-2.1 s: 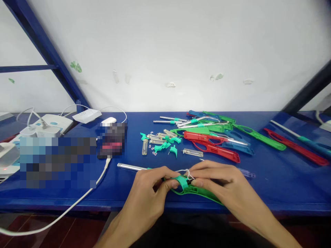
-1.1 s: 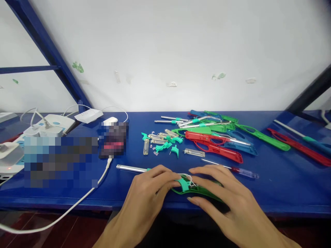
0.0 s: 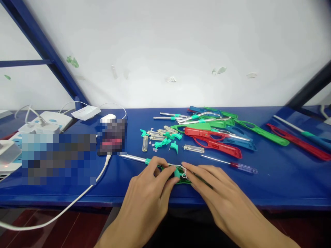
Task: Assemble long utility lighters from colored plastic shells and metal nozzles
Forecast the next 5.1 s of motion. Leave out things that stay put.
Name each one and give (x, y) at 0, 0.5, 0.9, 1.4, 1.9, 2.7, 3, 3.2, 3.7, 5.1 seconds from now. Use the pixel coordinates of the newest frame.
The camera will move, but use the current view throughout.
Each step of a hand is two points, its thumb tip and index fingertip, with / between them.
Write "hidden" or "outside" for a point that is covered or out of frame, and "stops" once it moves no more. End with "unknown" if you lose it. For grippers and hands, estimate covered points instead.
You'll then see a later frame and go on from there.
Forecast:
left hand: (173, 175)/(178, 170) (172, 179)/(183, 175) (178, 183)/(183, 179) (180, 183)/(186, 176) (179, 183)/(187, 175) (168, 175)/(180, 169) (167, 170)/(172, 173) (169, 173)/(173, 176) (172, 170)/(174, 175) (164, 171)/(178, 174)
right hand: (211, 191)/(181, 173) (214, 195)/(181, 172) (197, 186)/(183, 167) (198, 184)/(190, 175) (206, 187)/(193, 179) (202, 187)/(187, 175) (204, 188)/(189, 181) (205, 188)/(190, 181) (212, 190)/(182, 181) (208, 189)/(182, 179)

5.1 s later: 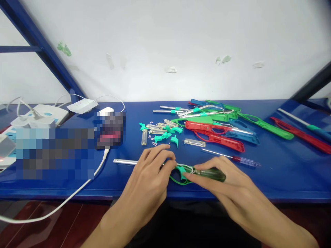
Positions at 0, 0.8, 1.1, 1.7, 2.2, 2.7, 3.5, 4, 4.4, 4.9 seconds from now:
green lighter body with metal nozzle and teal trigger: (184, 172) (187, 174) (187, 174) (187, 176) (187, 174) (188, 173) (187, 172) (190, 174) stops
left hand: (164, 165)/(178, 168) (174, 169)/(179, 170) (175, 164)/(175, 172) (173, 165)/(177, 173) (175, 163)/(177, 169) (165, 167)/(180, 169) (180, 175)/(190, 173) (186, 184)/(189, 179) (188, 183)/(189, 179) (189, 181)/(194, 171)
right hand: (208, 183)/(182, 173) (204, 183)/(187, 163) (203, 183)/(187, 166) (202, 181)/(189, 163) (202, 181)/(190, 166) (202, 181)/(189, 169) (204, 182)/(187, 170) (210, 186)/(198, 179) (210, 183)/(200, 173) (208, 175)/(199, 171)

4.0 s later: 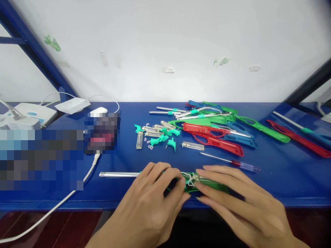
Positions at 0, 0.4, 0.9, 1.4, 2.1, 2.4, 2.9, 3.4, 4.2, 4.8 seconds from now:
left hand: (184, 193)/(187, 187) (186, 193)/(187, 187) (188, 189)/(192, 178) (189, 191)/(192, 179) (175, 181)/(181, 166) (159, 174)/(172, 176) (157, 174)/(168, 180) (157, 181)/(171, 181) (160, 185)/(175, 180) (162, 183)/(171, 184)
right hand: (210, 195)/(197, 187) (210, 191)/(199, 181) (208, 183)/(198, 178) (205, 182)/(198, 179) (206, 181)/(198, 178) (193, 196)/(184, 173) (184, 194)/(178, 178) (185, 195)/(179, 175) (184, 193)/(180, 177) (185, 193)/(181, 178)

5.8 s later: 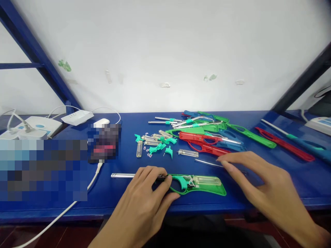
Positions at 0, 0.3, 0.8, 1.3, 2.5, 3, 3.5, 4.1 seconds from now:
green lighter body with metal nozzle and teal trigger: (187, 183) (187, 181) (186, 180) (187, 177) (190, 178) (194, 182) stops
blue plastic shell half: (229, 142) (229, 142) (229, 142) (229, 142) (265, 137) (258, 142) (245, 142) (245, 142)
left hand: (173, 190)/(175, 183) (169, 187)/(177, 180) (167, 185)/(176, 180) (167, 185)/(175, 176) (166, 184)/(178, 177) (172, 185)/(181, 174) (168, 182)/(178, 175) (161, 181)/(174, 175)
right hand: (226, 167)/(220, 163) (224, 163)/(219, 158) (231, 140)/(224, 135) (256, 147)/(252, 142) (288, 133)/(286, 146) (285, 144)/(282, 151) (279, 148)/(278, 139) (191, 133)/(187, 129)

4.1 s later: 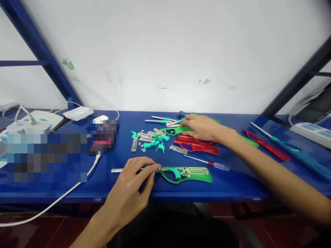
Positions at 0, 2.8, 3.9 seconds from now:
green plastic shell cover: (182, 130) (184, 174) (185, 175)
left hand: (150, 173)/(161, 168) (153, 174)/(159, 170) (166, 173)/(167, 180)
right hand: (182, 133)/(179, 129) (195, 186)/(183, 163) (192, 178)/(181, 164)

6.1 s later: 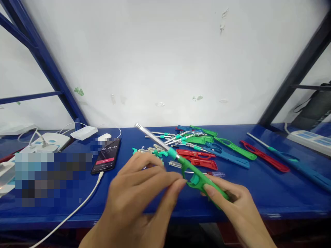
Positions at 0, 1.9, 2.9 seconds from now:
green lighter body with metal nozzle and teal trigger: (198, 178) (190, 191) (171, 185)
green plastic shell cover: (203, 180) (194, 195) (177, 182)
left hand: (176, 177)/(185, 183) (186, 162)/(186, 165) (156, 181)/(164, 189)

